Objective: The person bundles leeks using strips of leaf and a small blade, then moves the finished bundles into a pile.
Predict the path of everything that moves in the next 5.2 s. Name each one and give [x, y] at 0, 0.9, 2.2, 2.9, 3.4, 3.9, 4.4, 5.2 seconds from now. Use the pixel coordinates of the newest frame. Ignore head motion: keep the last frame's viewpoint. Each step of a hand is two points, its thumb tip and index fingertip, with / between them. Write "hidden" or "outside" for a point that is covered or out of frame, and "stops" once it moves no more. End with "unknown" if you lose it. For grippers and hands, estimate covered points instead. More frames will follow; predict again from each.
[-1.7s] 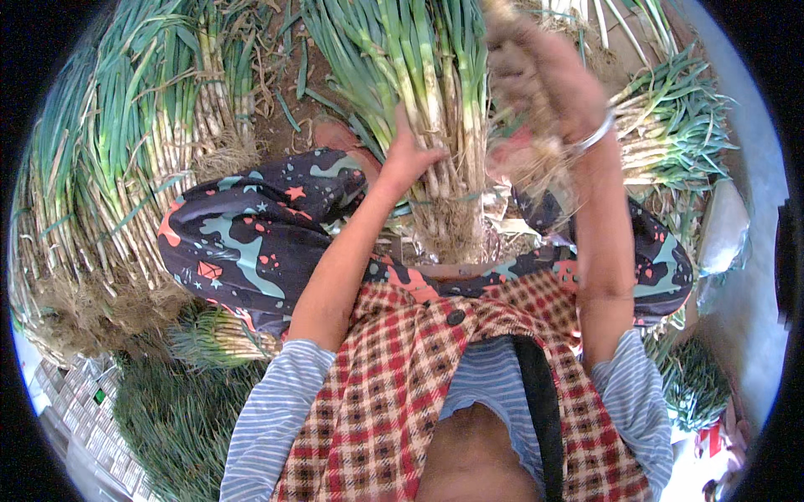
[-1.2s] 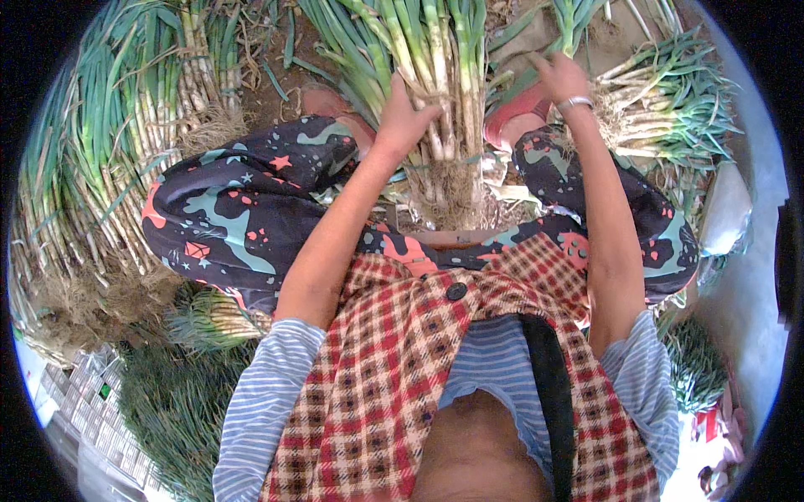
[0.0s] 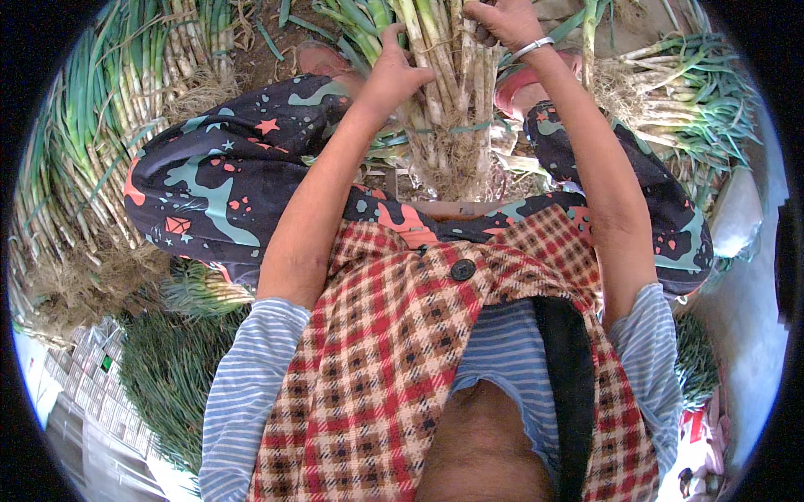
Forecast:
large tied leek bundle: [440, 56] [443, 60] [443, 59] [433, 56] [428, 64] [426, 64] [427, 63] [433, 75]
left hand: [435, 72]/[408, 30] [431, 73]/[403, 30] [436, 75]/[406, 33] [441, 123]/[449, 103] [455, 159]/[451, 143] [456, 145]/[449, 133] [451, 146]/[452, 139] [428, 159]/[424, 141]
right hand: [469, 5]/[473, 9] outside [458, 48]/[474, 42] [465, 40]/[482, 30] [461, 20]/[467, 26] [468, 9]/[463, 13] [461, 36]/[460, 38] [490, 23]/[475, 26]

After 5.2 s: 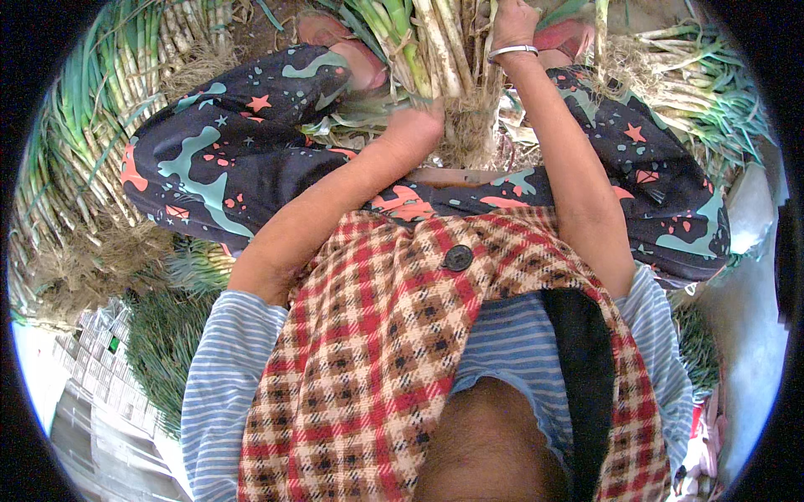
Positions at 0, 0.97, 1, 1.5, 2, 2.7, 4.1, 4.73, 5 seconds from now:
left hand: [434, 125]/[430, 107] [464, 121]/[453, 121] [466, 119]/[455, 124] [468, 128]/[462, 113] [464, 128]/[455, 112] [459, 116]/[452, 107] [472, 74]/[481, 49] [469, 72]/[477, 46] [464, 65]/[473, 45]
right hand: outside outside outside outside [475, 13]/[474, 12] outside [493, 100]/[502, 107] [494, 88]/[504, 106] [478, 88]/[484, 97]

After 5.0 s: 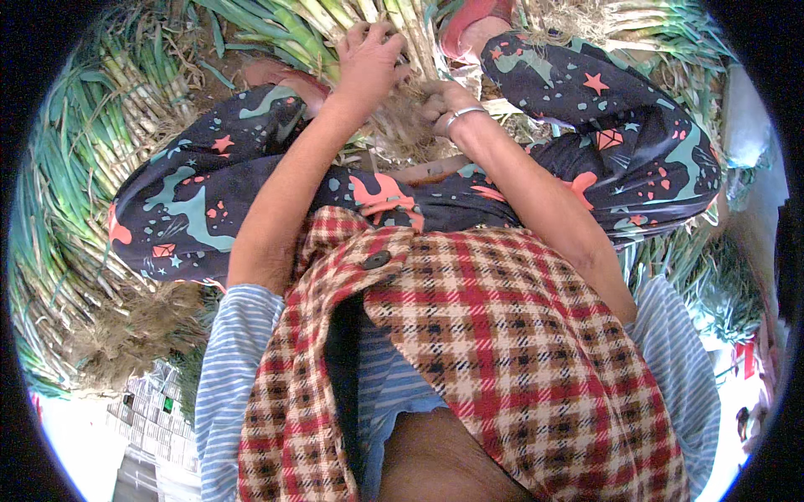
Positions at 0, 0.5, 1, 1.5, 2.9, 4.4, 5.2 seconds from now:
large tied leek bundle: [364, 38] [358, 6] [357, 20] [360, 31] [363, 25] [362, 22] outside
left hand: [402, 65]/[402, 43] [389, 3]/[366, 8] [427, 30]/[416, 11] [415, 39]/[401, 25] [358, 27]/[320, 23] [362, 27]/[330, 20] [357, 30]/[327, 17]
right hand: [426, 82]/[433, 88] [432, 81]/[436, 81] [437, 85]/[438, 86] [432, 85]/[434, 85] [426, 62]/[439, 61] outside [380, 28]/[389, 20]

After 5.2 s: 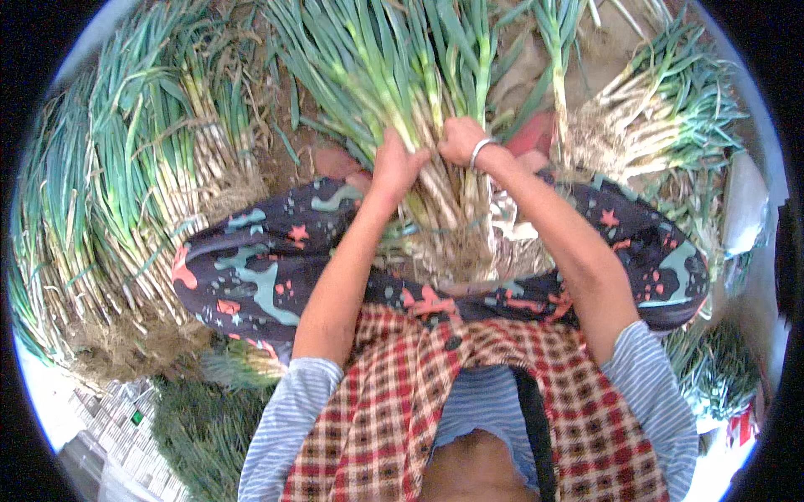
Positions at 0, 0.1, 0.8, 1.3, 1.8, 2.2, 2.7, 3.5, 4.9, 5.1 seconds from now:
large tied leek bundle: [415, 94] [424, 119] [439, 154] [436, 162] [434, 159] [444, 153] [440, 154] [432, 131] [437, 155] [435, 153]
left hand: [424, 145]/[400, 125] [433, 147]/[412, 128] [448, 164]/[444, 145] [461, 166]/[463, 151] [409, 113]/[380, 106] [426, 107]/[412, 107] [438, 144]/[427, 140] [431, 144]/[414, 121] [436, 236]/[429, 231] [434, 241]/[431, 235]
right hand: [442, 146]/[449, 138] [449, 151]/[454, 144] [466, 116]/[462, 121] [505, 40]/[495, 54] [440, 142]/[455, 127] [461, 136]/[459, 124] [458, 134]/[459, 126] [439, 128]/[453, 124] [396, 138]/[411, 137] [393, 168]/[414, 166]

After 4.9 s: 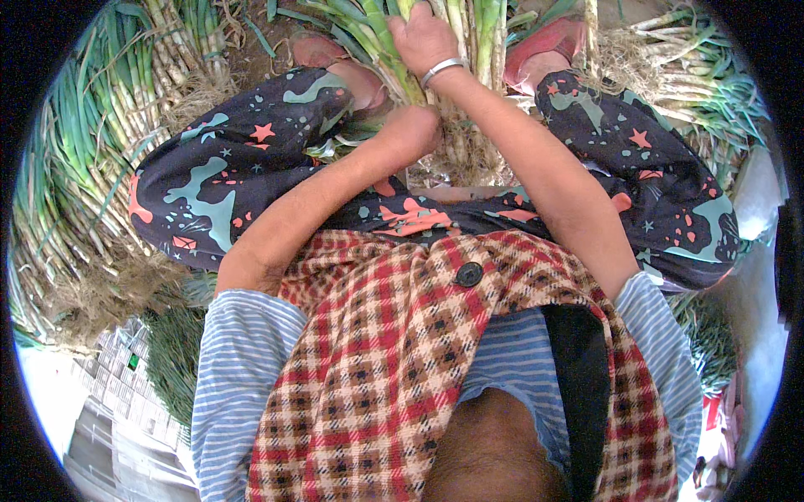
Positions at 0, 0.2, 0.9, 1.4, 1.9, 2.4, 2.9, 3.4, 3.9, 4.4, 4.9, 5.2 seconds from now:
large tied leek bundle: [440, 44] [438, 43] [433, 22] [419, 18] outside outside outside outside outside outside outside outside
left hand: [432, 135]/[424, 129] [430, 141]/[426, 133] [409, 16]/[388, 19] [385, 25]/[363, 32] [398, 27]/[379, 20] outside outside outside outside outside unknown
right hand: [390, 22]/[409, 23] [385, 56]/[410, 55] [422, 54]/[423, 54] [444, 29]/[461, 30] [419, 26]/[428, 8] outside outside outside outside outside outside outside

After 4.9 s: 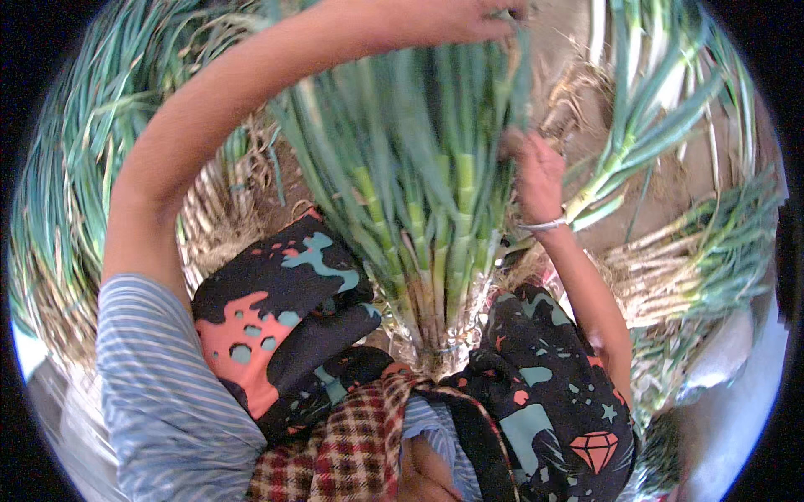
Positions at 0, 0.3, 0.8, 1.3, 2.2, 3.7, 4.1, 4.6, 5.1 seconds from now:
large tied leek bundle: [415, 157] [418, 144] [421, 118] [470, 106] [455, 93] [452, 83] [421, 93] [440, 96] [450, 93]
strip of leek leaf: hidden hidden hidden hidden hidden hidden [363, 105] [337, 96] [317, 90]
left hand: [489, 24]/[493, 9] [293, 144]/[289, 143] [301, 130]/[332, 116] [418, 113]/[372, 77] [353, 79]/[360, 73] [378, 80]/[377, 85] [345, 109]/[341, 111] [298, 99]/[317, 98] [312, 102]/[326, 101]
right hand: [508, 145]/[498, 147] [547, 140]/[537, 151] [544, 137]/[529, 138] [558, 150]/[552, 144] [554, 151]/[545, 145] [371, 194]/[369, 183] [347, 174]/[356, 149] [367, 174]/[380, 151] [367, 157]/[385, 135]

